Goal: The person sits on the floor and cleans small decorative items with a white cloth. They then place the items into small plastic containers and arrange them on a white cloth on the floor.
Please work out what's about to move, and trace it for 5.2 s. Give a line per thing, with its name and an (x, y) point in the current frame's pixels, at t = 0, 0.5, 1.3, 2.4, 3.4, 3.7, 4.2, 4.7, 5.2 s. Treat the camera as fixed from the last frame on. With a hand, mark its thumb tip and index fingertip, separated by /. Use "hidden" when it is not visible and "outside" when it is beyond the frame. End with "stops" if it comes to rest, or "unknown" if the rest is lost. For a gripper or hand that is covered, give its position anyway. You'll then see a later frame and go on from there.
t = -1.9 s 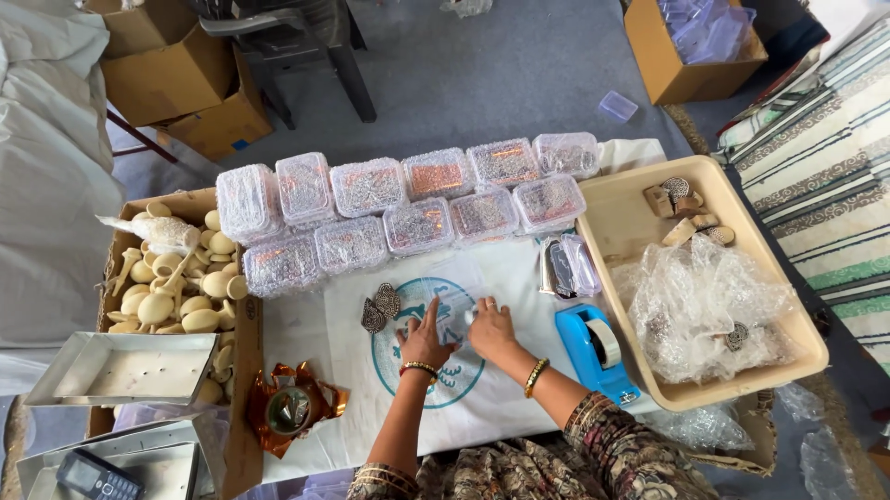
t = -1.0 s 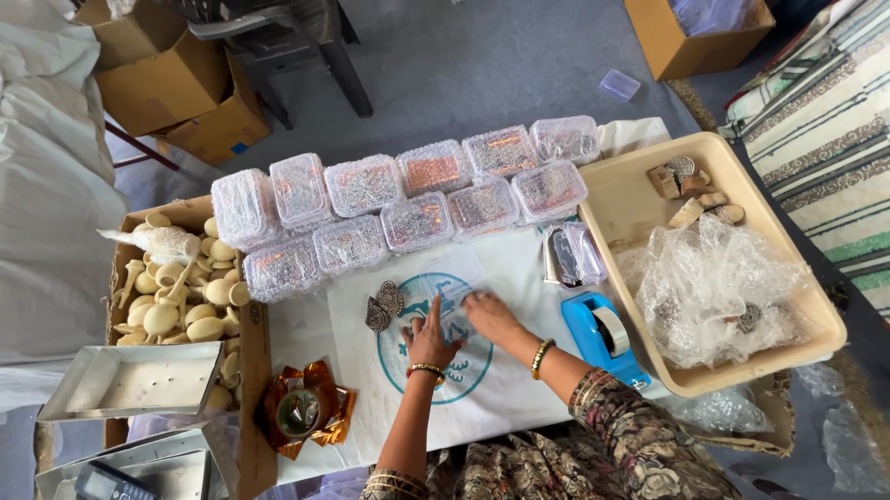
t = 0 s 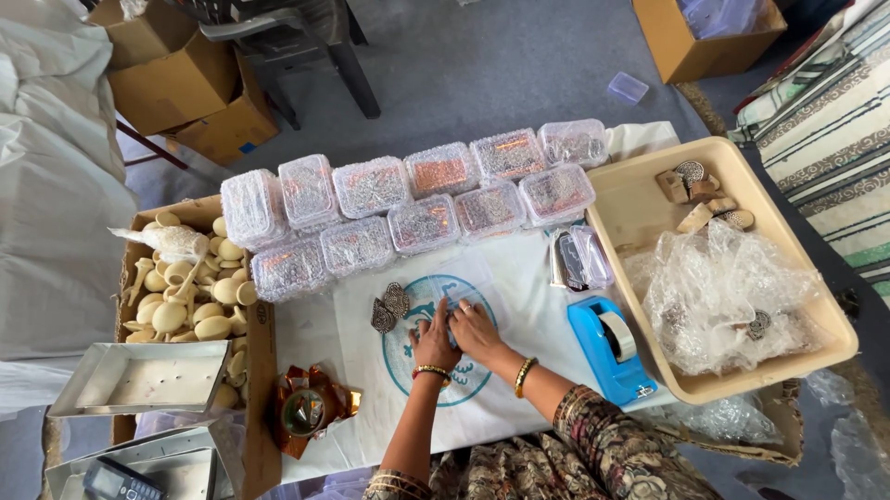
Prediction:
small white wiping cloth: (453, 328) (474, 307) (474, 319) (466, 283) (453, 303) (476, 277) (484, 279) (475, 279) (467, 278)
left hand: (461, 348)/(442, 298) (474, 350)/(444, 299) (477, 350)/(447, 300) (478, 361)/(465, 312) stops
right hand: (456, 325)/(456, 322) (484, 315)/(485, 307) (482, 333)/(479, 332) (479, 294)/(467, 280) (471, 312)/(453, 307) (493, 285)/(478, 279) (499, 285)/(483, 275) (489, 286)/(472, 276) (485, 285)/(465, 277)

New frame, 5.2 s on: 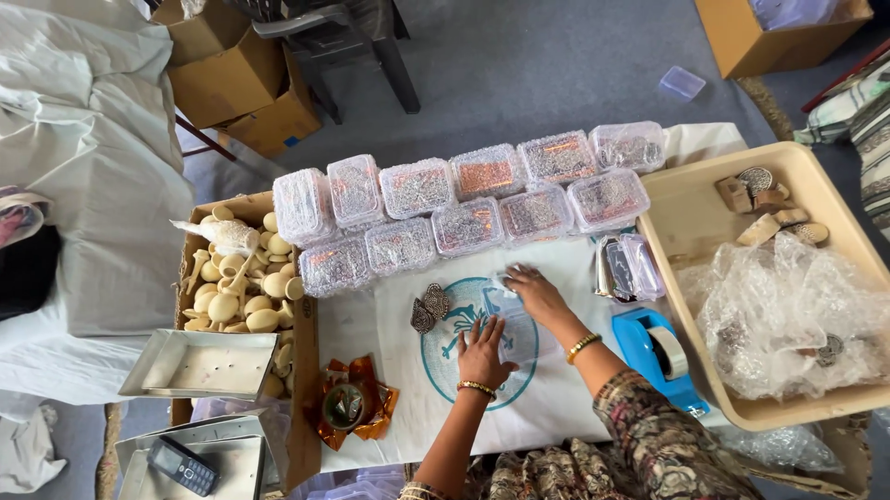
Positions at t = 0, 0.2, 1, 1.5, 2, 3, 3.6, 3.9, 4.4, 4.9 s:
small white wiping cloth: (505, 281) (517, 297) (501, 336) (534, 319) (508, 338) (519, 333) stops
bubble-wrapped stack of plastic containers: (416, 187) (416, 187) (416, 187) (416, 187) (416, 187) (416, 187) (416, 187) (435, 170) stops
left hand: (516, 369)/(501, 318) (515, 370)/(503, 319) (509, 361)/(498, 317) (523, 367)/(499, 317) (519, 369)/(498, 318) (508, 357)/(497, 318) (425, 206)/(444, 162) (420, 192)/(446, 147) (415, 194)/(441, 159) (435, 210)/(447, 141)
right hand: (523, 289)/(502, 279) (537, 307)/(516, 294) (505, 357)/(499, 340) (537, 334)/(540, 325) (514, 334)/(509, 331) (528, 339)/(523, 327) (529, 353)/(532, 325) stops

